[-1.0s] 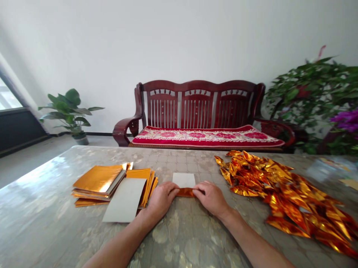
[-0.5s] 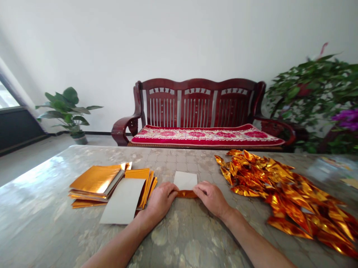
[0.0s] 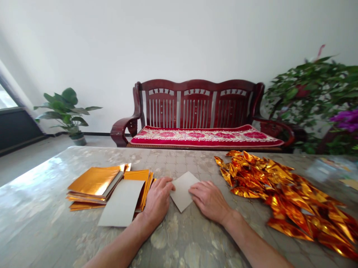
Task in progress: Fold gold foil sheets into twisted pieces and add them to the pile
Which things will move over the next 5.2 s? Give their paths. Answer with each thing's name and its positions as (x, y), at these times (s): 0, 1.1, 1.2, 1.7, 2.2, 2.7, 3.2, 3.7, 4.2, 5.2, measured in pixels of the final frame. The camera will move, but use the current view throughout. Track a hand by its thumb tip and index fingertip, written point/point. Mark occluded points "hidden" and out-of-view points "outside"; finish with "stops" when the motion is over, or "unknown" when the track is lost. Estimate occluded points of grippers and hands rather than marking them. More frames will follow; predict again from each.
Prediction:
gold foil sheet with gray backing: (183, 191) (184, 185) stops
left hand: (167, 190)/(175, 191) (183, 202)/(183, 194) (182, 200)/(182, 194) (179, 191)/(179, 196) (177, 191)/(177, 197) (176, 192)/(172, 197) stops

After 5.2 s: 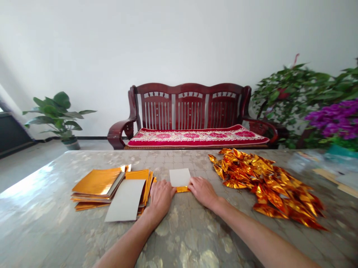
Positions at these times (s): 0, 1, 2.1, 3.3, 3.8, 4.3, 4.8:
gold foil sheet with gray backing: (180, 180) (180, 180) (180, 181) (183, 179) (169, 176) (178, 180) (180, 182)
left hand: (174, 187)/(170, 191) (175, 189)/(177, 185) (175, 201)/(177, 200) (175, 197)/(177, 198) (179, 192)/(184, 180) (172, 185)/(177, 186) (176, 189)/(177, 192)
right hand: (189, 185)/(190, 187) (190, 185)/(191, 185) (191, 187)/(191, 187) (196, 181)/(194, 181) (191, 188)/(184, 182) (187, 186)/(185, 186) (185, 191)/(185, 190)

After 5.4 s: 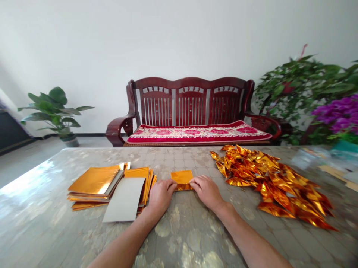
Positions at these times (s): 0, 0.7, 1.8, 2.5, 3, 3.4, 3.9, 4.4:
left hand: (175, 184)/(176, 187) (173, 185)/(172, 190) (174, 185)/(172, 190) (175, 185)/(171, 187) (178, 187)/(181, 186) (178, 198)/(183, 195) (174, 199)/(176, 195) (172, 199)/(175, 198)
right hand: (192, 182)/(191, 186) (191, 183)/(192, 187) (192, 185)/(193, 187) (191, 185)/(193, 187) (191, 184)/(193, 185) (187, 190)/(185, 191) (193, 196)/(187, 193) (199, 194)/(195, 195)

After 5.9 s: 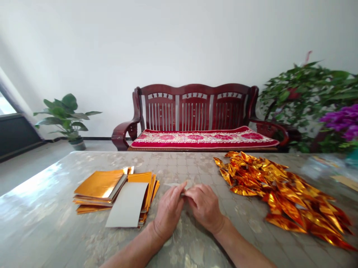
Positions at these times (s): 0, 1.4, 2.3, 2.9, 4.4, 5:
left hand: (180, 197)/(186, 186) (181, 192)/(182, 197) (177, 188)/(178, 189) (177, 188)/(178, 187) (178, 188)/(176, 186) (179, 190)/(184, 187)
right hand: (191, 194)/(186, 194) (193, 192)/(191, 194) (196, 187)/(193, 188) stops

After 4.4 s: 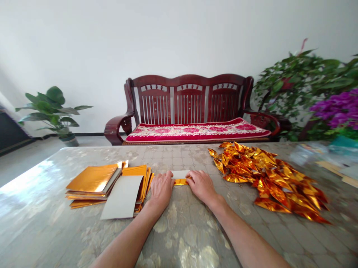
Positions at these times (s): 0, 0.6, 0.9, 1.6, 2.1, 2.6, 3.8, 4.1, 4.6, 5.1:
gold foil sheet with gray backing: (180, 178) (181, 178) (179, 178) (180, 178) (183, 177) (184, 176) (181, 183) (181, 186) (183, 186) (183, 185)
left hand: (173, 179)/(171, 178) (174, 181)/(179, 178) (176, 191)/(182, 185) (170, 193)/(173, 189) (165, 186)/(171, 179) (168, 186)/(174, 179) (172, 188)/(177, 180) (172, 189)/(179, 183) (177, 191)/(180, 189) (171, 189)/(176, 181)
right hand: (188, 179)/(187, 179) (188, 179)/(187, 178) (188, 179)/(188, 176) (191, 184)/(189, 188) (192, 186)/(191, 188) (187, 187)/(186, 188) (188, 186)/(181, 187) (190, 184)/(183, 183) (191, 179)/(191, 176) (193, 179)/(191, 176)

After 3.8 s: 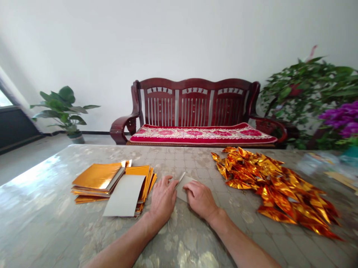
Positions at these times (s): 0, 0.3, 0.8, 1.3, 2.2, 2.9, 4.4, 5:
gold foil sheet with gray backing: (182, 186) (182, 188) (185, 189) (185, 188) (183, 187) (182, 187) (183, 179) (183, 178)
left hand: (174, 190)/(179, 182) (174, 191)/(180, 185) (178, 193)/(181, 192) (173, 191)/(177, 183) (177, 186)/(178, 183) (177, 184)/(178, 186) (180, 189)/(184, 194) (171, 179)/(171, 171)
right hand: (190, 189)/(183, 189) (192, 187)/(184, 186) (193, 182)/(193, 179) (195, 183)/(193, 179) (191, 185)/(188, 176) (189, 185)/(187, 187) (190, 180)/(191, 173) (194, 178)/(195, 171)

